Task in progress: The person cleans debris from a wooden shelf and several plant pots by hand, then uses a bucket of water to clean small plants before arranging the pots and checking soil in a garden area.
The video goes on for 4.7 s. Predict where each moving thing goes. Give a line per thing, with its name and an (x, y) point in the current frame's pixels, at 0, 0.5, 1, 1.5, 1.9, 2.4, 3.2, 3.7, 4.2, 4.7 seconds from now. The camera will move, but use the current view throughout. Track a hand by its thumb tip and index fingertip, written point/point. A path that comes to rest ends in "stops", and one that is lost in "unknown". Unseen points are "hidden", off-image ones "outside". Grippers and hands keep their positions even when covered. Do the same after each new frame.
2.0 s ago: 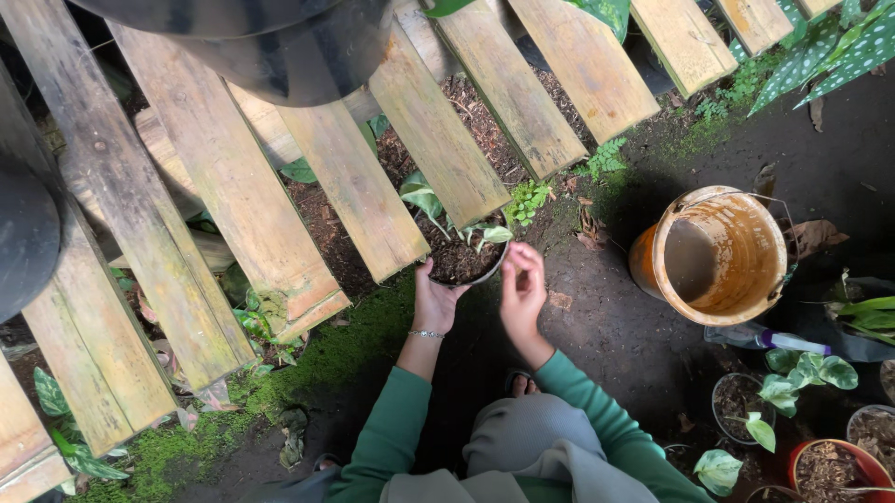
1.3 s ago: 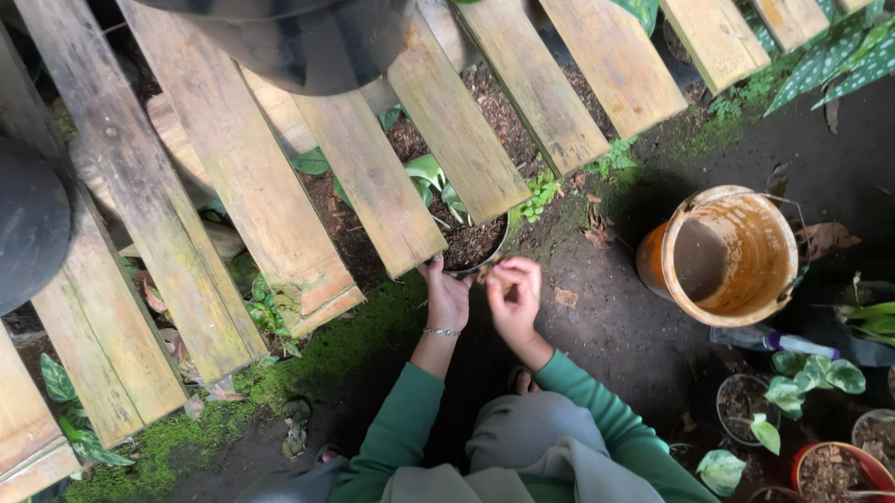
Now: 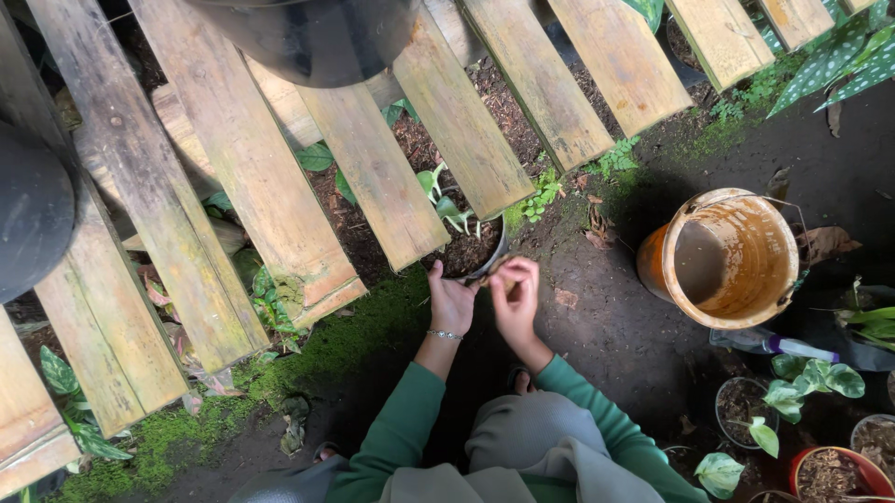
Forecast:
small black pot with variegated plant: (460, 238) (468, 240) (460, 244) (469, 246) (489, 260) (492, 268) (461, 243) (447, 231) (448, 236) (453, 235)
small brown scrubbing rag: (481, 281) (514, 261) hidden hidden hidden hidden (488, 282) (459, 283) (491, 254) (495, 257)
left hand: (437, 260)/(458, 245) (443, 262)/(434, 251) (438, 265)/(441, 248) (441, 266)/(440, 247) (453, 270)/(474, 255) (456, 274)/(475, 263) (431, 258)/(437, 239) (429, 259)/(410, 238) (429, 262)/(413, 244) (435, 264)/(421, 248)
right hand: (500, 273)/(506, 272) (532, 259)/(536, 251) (507, 251)/(512, 246) (518, 239)/(520, 234) (530, 229)/(522, 224) (522, 228)/(517, 223) (504, 273)/(507, 273) (462, 289)/(466, 286) (495, 254)/(499, 249) (504, 245)/(511, 242)

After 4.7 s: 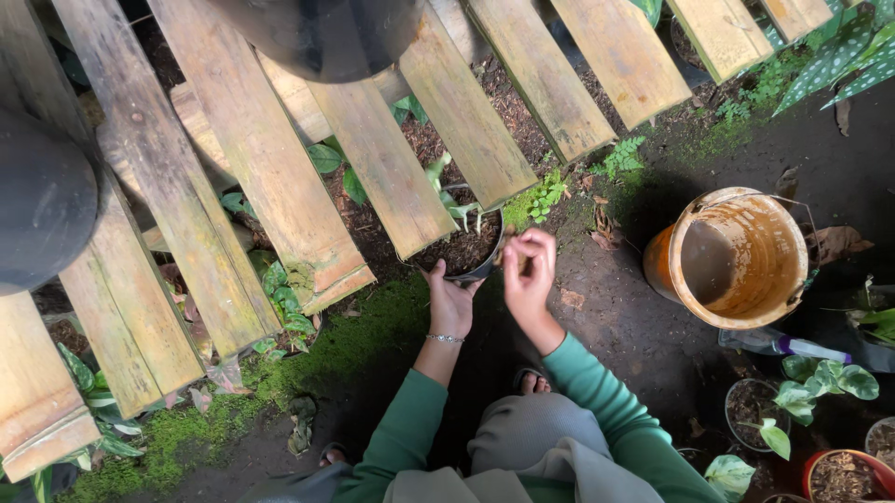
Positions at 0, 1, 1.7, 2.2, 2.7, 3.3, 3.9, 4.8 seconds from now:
small black pot with variegated plant: (459, 238) (480, 247) (473, 235) (501, 233) (471, 234) (462, 240) (463, 239) (472, 234)
small brown scrubbing rag: (499, 257) hidden hidden hidden (522, 236) (498, 243) (475, 280) hidden
left hand: (441, 265)/(428, 251) (456, 268)/(445, 247) (470, 267)/(432, 249) (457, 256)/(451, 246) (430, 258)/(452, 246) (425, 261)/(450, 254) (439, 264)/(457, 259) (455, 264)/(456, 253)
right hand: (508, 245)/(515, 243) (524, 212)/(522, 203) (514, 241)/(516, 221) (539, 204)/(530, 200) (527, 220)/(518, 214) (485, 268)/(490, 263) (479, 276)/(486, 276) (472, 279)/(479, 281)

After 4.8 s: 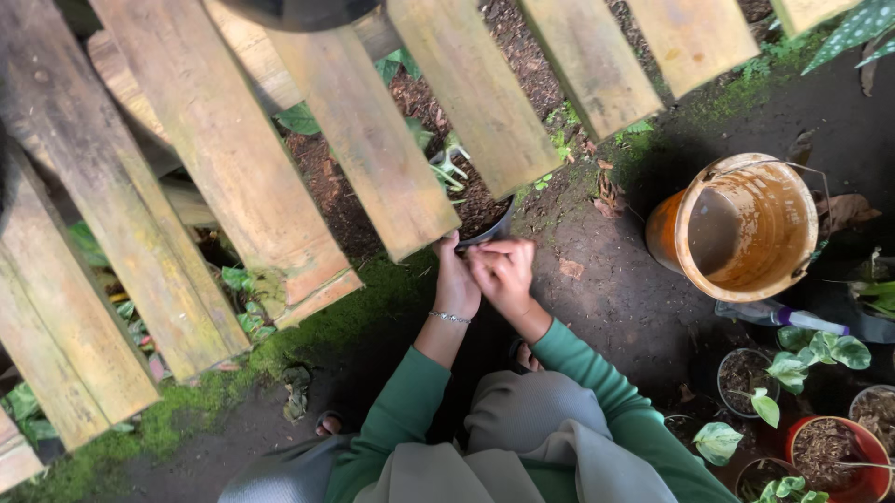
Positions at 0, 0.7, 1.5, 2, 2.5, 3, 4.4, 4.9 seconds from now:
small black pot with variegated plant: (470, 203) (518, 241) (506, 231) (485, 219) (511, 236) (604, 241) (485, 200) (475, 200)
small brown scrubbing rag: hidden hidden hidden (509, 259) hidden hidden (537, 229) (488, 237)
left hand: (452, 235)/(452, 222) (475, 267)/(477, 232) (467, 239)/(482, 227) (458, 241)/(453, 233) (523, 274)/(452, 236) (521, 267)/(512, 262) (446, 214)/(456, 199) (430, 216)/(451, 205)
right hand: (471, 252)/(478, 255) (549, 182)/(539, 175) (559, 191)/(551, 179) (516, 254)/(512, 243) (567, 242)/(547, 236) (647, 248)/(663, 224) (532, 235)/(547, 229) (484, 260)/(482, 251)

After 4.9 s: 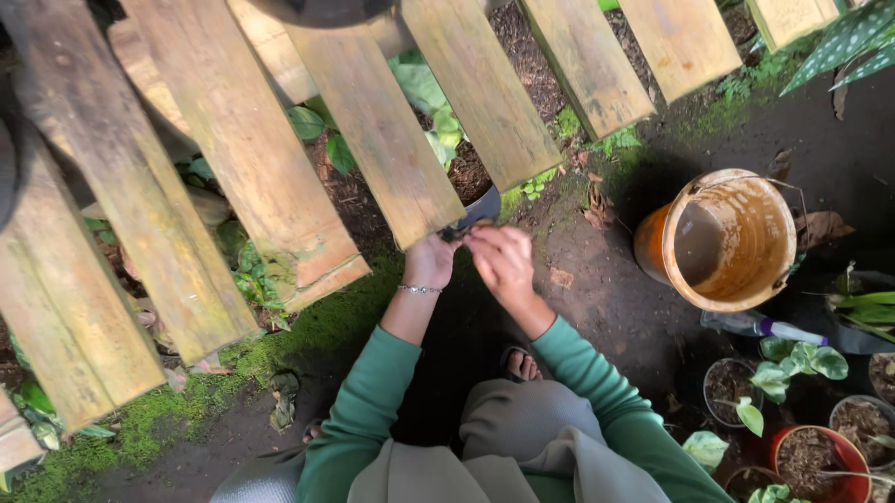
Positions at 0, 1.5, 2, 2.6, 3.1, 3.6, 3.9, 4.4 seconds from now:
small black pot with variegated plant: (464, 196) (478, 192) (493, 207) (471, 204) (494, 219) (497, 233) (477, 216) (501, 230)
small brown scrubbing rag: (478, 228) (469, 238) (471, 241) (474, 243) (479, 261) (484, 274) (486, 281) (547, 295)
left hand: (420, 211)/(441, 201) (441, 219)/(430, 208) (463, 232)/(442, 207) (443, 232)/(425, 223) (455, 237)/(429, 213) (467, 249)/(471, 225) (445, 231)/(416, 210) (475, 247)/(452, 215)
right hand: (475, 250)/(473, 241) (482, 239)/(483, 230) (526, 211)/(526, 196) (468, 257)/(477, 251) (541, 194)/(541, 190) (542, 215)/(537, 206) (486, 274)/(484, 270) (561, 252)/(538, 270)

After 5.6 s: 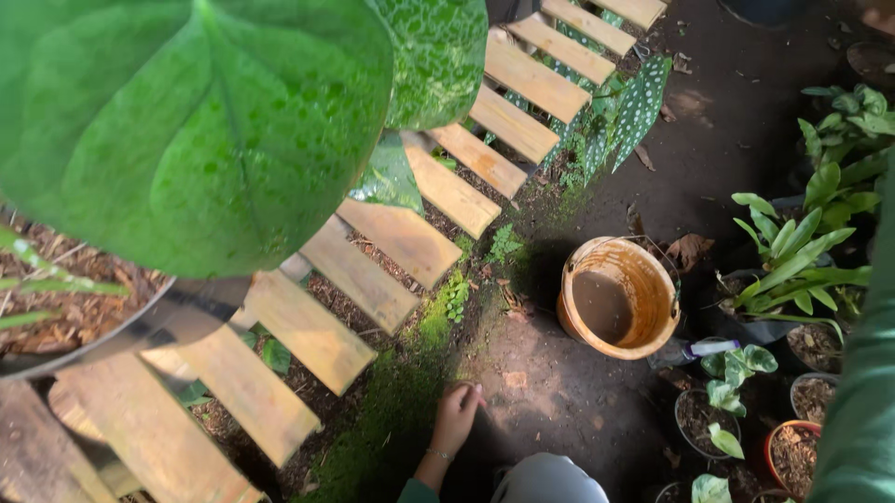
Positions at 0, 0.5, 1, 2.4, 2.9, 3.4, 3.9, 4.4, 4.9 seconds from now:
orange bucket with wire handle: (618, 298) (618, 298) (618, 298) (626, 267) (621, 307) (590, 364) (583, 354) stops
small dark pot with green trailing plant: hidden hidden hidden hidden hidden hidden (355, 452) (386, 401) (369, 407)
left hand: (476, 388)/(477, 403) (457, 385)/(457, 389) (402, 363)/(395, 357) outside outside outside (328, 477)/(338, 475) (371, 419)/(380, 412) (376, 429)/(378, 422)
right hand: (841, 98)/(832, 103) (763, 9)/(767, 12) (686, 44)/(697, 46) (571, 304)/(587, 277) (586, 336)/(595, 327) (561, 415)/(570, 407) (543, 370)/(545, 332) (539, 358)/(531, 351) (548, 328)/(571, 342)

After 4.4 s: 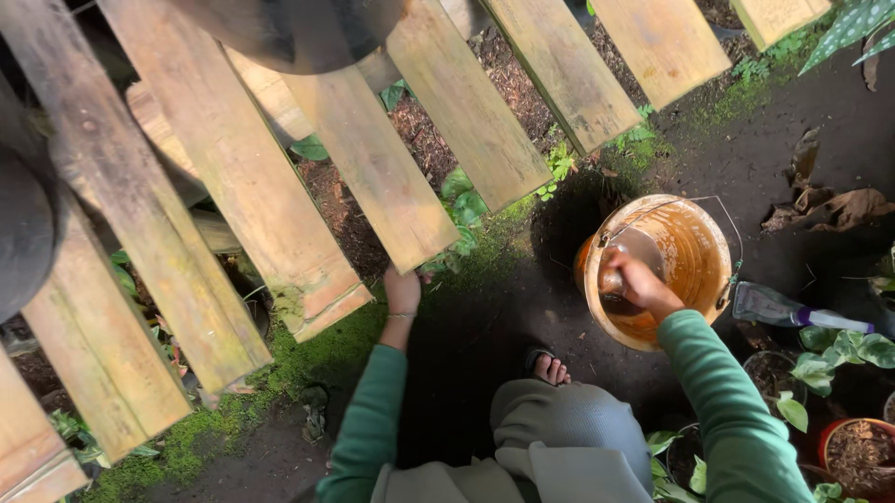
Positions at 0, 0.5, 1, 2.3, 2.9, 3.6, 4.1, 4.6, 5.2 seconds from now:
small dark pot with green trailing plant: (436, 240) (417, 240) (423, 231) (449, 238) (484, 236) (476, 254) (443, 245) (443, 243) (450, 241)
left hand: (408, 254)/(417, 252) (409, 266)/(409, 261) (389, 249)/(399, 247) (438, 265)/(424, 255) (496, 277)/(457, 256) (442, 257)/(443, 248) (414, 264)/(427, 246) (416, 264)/(407, 242) (419, 264)/(428, 246)
right hand: (602, 259)/(591, 251) (627, 233)/(639, 257) (624, 249)/(634, 267) (492, 245)/(484, 243) (528, 224)/(521, 225) (512, 221)/(505, 209) (485, 245)/(484, 228) (481, 248)/(482, 226) (481, 243)/(476, 234)

